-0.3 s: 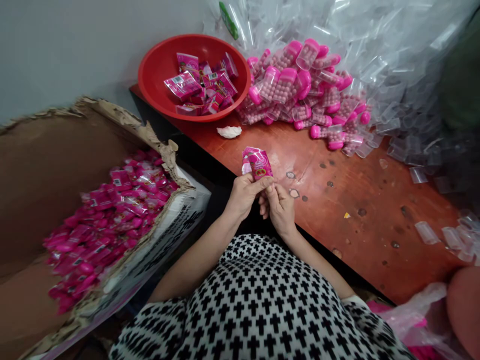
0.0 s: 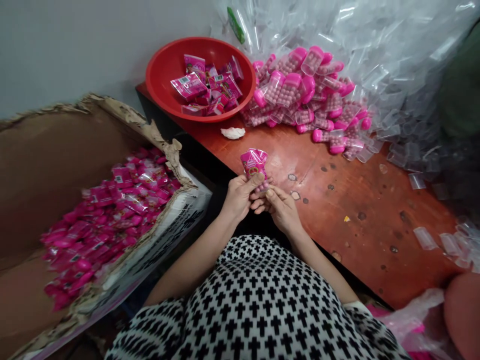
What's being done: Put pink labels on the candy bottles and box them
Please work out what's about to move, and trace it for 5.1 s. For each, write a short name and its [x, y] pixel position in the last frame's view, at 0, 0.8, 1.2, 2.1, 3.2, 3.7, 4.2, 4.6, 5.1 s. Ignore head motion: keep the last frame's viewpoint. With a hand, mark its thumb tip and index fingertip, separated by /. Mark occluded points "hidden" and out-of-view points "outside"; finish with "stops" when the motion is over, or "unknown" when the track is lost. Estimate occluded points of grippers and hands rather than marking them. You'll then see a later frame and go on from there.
pink-capped candy bottle: [337, 145] [337, 145] [337, 145] [337, 145] [340, 143] [304, 166] [269, 178] [273, 174] [275, 173]
pink label sleeve: hidden [255, 159] [261, 157] [241, 157] [250, 159] [252, 157] [256, 156] [260, 151] [268, 147]
left hand: [268, 174]/[268, 181] [259, 168]/[258, 156] [261, 168]/[263, 160] [245, 156]/[239, 164] [247, 159]/[246, 159] [246, 151]/[249, 156] [256, 151]/[258, 158] [259, 151]/[264, 159] [279, 157]/[272, 163]
right hand: [268, 190]/[260, 192] [275, 180]/[270, 187] [267, 160]/[272, 152] [265, 146]/[274, 145] [341, 142]/[330, 135] [297, 172]/[299, 175] [266, 184]/[270, 191] [268, 180]/[274, 186] [268, 180]/[272, 184]

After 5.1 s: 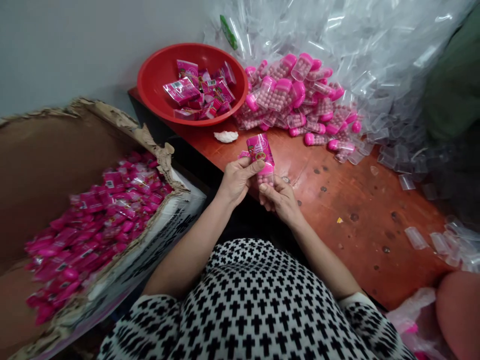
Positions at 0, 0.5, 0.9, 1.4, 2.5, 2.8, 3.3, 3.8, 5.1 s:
pink label sleeve: [259, 151] [259, 153] [260, 154] [264, 153] [264, 161] [266, 159] [257, 158] [263, 167] hidden
left hand: [269, 161]/[263, 167] [272, 165]/[266, 169] [271, 164]/[267, 169] [269, 164]/[270, 171] [272, 178]/[264, 181] [268, 169]/[268, 180] [261, 170]/[263, 174] [270, 179]/[271, 184] [257, 166]/[254, 160]
right hand: [260, 184]/[264, 188] [257, 184]/[262, 192] [256, 183]/[261, 194] [260, 183]/[265, 192] [261, 186]/[266, 197] [264, 184]/[265, 193] [269, 184]/[266, 185] [270, 183]/[271, 184] [263, 158]/[266, 151]

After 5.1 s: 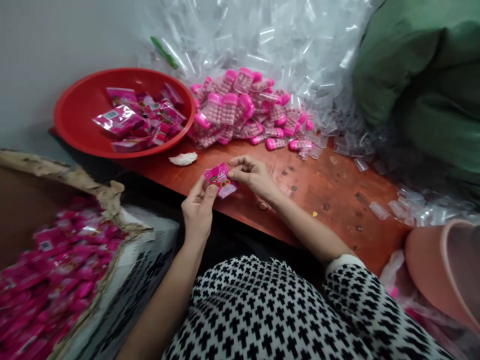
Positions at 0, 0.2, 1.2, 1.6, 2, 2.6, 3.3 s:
pink-capped candy bottle: [300, 145] [300, 145] [241, 197] [232, 199] [233, 195] [232, 196] [156, 189]
pink label sleeve: [218, 177] [222, 179] [212, 178] [211, 179] [212, 177] [221, 175] [165, 188]
left hand: [221, 185]/[218, 179] [232, 186]/[227, 191] [209, 175]/[212, 179] [217, 177]/[219, 184] [226, 182]/[227, 189] [235, 184]/[233, 199] [161, 195]/[185, 193]
right hand: [226, 175]/[229, 167] [244, 169]/[244, 167] [244, 196]/[245, 199] [236, 199]/[236, 202] [235, 200]/[235, 198] [237, 192]/[236, 200] [231, 196]/[238, 191]

